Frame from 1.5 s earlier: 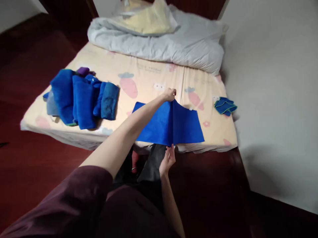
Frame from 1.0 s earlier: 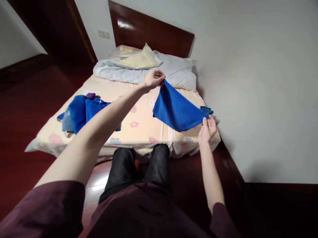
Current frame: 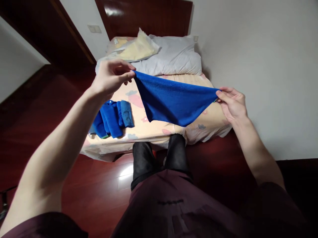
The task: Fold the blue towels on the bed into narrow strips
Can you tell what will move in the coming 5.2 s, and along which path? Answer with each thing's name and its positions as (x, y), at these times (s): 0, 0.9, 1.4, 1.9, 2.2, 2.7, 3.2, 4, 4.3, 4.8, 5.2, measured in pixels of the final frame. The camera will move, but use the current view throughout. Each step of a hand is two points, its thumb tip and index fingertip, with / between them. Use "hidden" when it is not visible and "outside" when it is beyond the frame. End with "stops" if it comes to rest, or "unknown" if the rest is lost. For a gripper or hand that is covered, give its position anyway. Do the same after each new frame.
blue towel with white tag: (174, 99) (155, 86) (156, 117) (156, 118) (157, 118) (157, 120) (156, 121) (157, 122) (156, 122) (156, 122) (156, 118)
left hand: (138, 76)/(134, 71) (129, 80)/(127, 75) (141, 133)/(140, 129) (140, 133)/(137, 131) (141, 134)/(138, 132) (143, 135)/(138, 134) (144, 121)/(139, 119) (142, 108)/(142, 108) (142, 106)/(141, 107) (143, 107)/(141, 107) (145, 102)/(143, 102)
right hand: (215, 92)/(218, 90) (179, 82)/(182, 81) (172, 128)/(174, 127) (172, 129)/(174, 127) (171, 129)/(175, 128) (172, 130)/(175, 128) (167, 118)/(171, 118) (166, 106)/(166, 106) (165, 103)/(167, 105) (164, 103)/(166, 104) (162, 102)/(161, 101)

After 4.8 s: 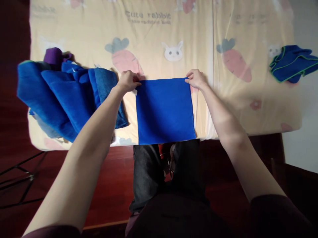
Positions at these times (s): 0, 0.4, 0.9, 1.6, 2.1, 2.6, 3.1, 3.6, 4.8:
left hand: (143, 83)/(139, 81) (144, 74)/(142, 72) (159, 99)/(154, 88) (144, 153)/(142, 139) (138, 146)/(139, 136) (141, 137)/(141, 136) (140, 135)/(140, 139) (139, 145)/(138, 148) (141, 135)/(139, 131)
right hand: (182, 76)/(185, 78) (178, 76)/(178, 72) (171, 99)/(173, 86) (191, 142)/(189, 131) (193, 134)/(193, 131) (193, 133)/(193, 131) (193, 131)/(193, 133) (195, 139)/(193, 140) (190, 133)/(192, 131)

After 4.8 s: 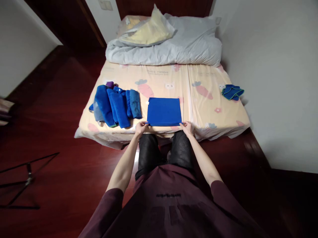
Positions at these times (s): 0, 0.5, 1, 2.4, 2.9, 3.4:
left hand: (149, 123)/(148, 123) (149, 121)/(147, 121) (148, 124)/(146, 124) (148, 124)/(149, 122) (147, 131)/(152, 124) (151, 125)/(153, 124)
right hand: (180, 123)/(181, 123) (180, 120)/(181, 121) (180, 124)/(180, 124) (181, 122)/(181, 120) (178, 129)/(176, 124) (179, 126)/(177, 123)

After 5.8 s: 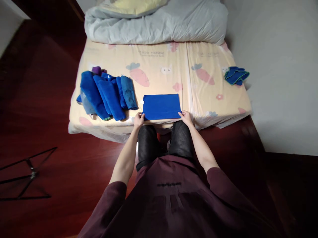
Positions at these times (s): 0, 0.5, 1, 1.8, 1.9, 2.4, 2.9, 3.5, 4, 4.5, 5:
left hand: (144, 114)/(143, 114) (144, 114)/(143, 115) (146, 115)/(146, 111) (151, 117)/(155, 111) (153, 116)/(155, 112) (151, 119)/(154, 115) (148, 118)/(148, 115) (144, 115)/(143, 117) stops
right hand: (177, 112)/(180, 115) (178, 113)/(180, 114) (180, 112)/(178, 109) (173, 117)/(170, 111) (172, 117)/(170, 111) (173, 117)/(172, 114) (173, 116)/(175, 113) (177, 111)/(177, 112) (177, 109)/(179, 113) stops

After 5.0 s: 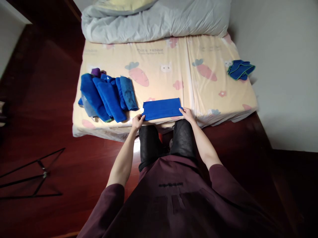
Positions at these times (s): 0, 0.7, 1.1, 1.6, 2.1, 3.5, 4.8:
left hand: (145, 115)/(143, 119) (144, 114)/(143, 118) (144, 114)/(143, 118) (143, 113)/(144, 116) (144, 113)/(144, 116) (145, 123)/(150, 117) (143, 117)/(143, 120)
right hand: (179, 108)/(182, 113) (178, 108)/(180, 110) (178, 107)/(179, 111) (178, 107)/(180, 110) (179, 109)/(180, 110) (182, 118)/(178, 114) (179, 111)/(181, 115)

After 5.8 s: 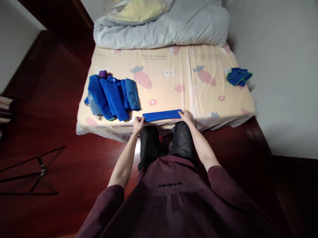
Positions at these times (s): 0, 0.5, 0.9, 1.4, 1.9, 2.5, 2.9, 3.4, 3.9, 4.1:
blue towel with white tag: (162, 116) (163, 115) (164, 115) (166, 109) (156, 99) (124, 96) (125, 97) stops
left hand: (143, 118)/(141, 119) (160, 119)/(161, 120) unknown
right hand: (179, 112)/(180, 114) (179, 111)/(181, 114) (179, 112)/(180, 115) (179, 113)/(179, 105) (155, 109)/(159, 101) (127, 109)/(130, 101) (130, 111)/(132, 103) (131, 113)/(133, 104) stops

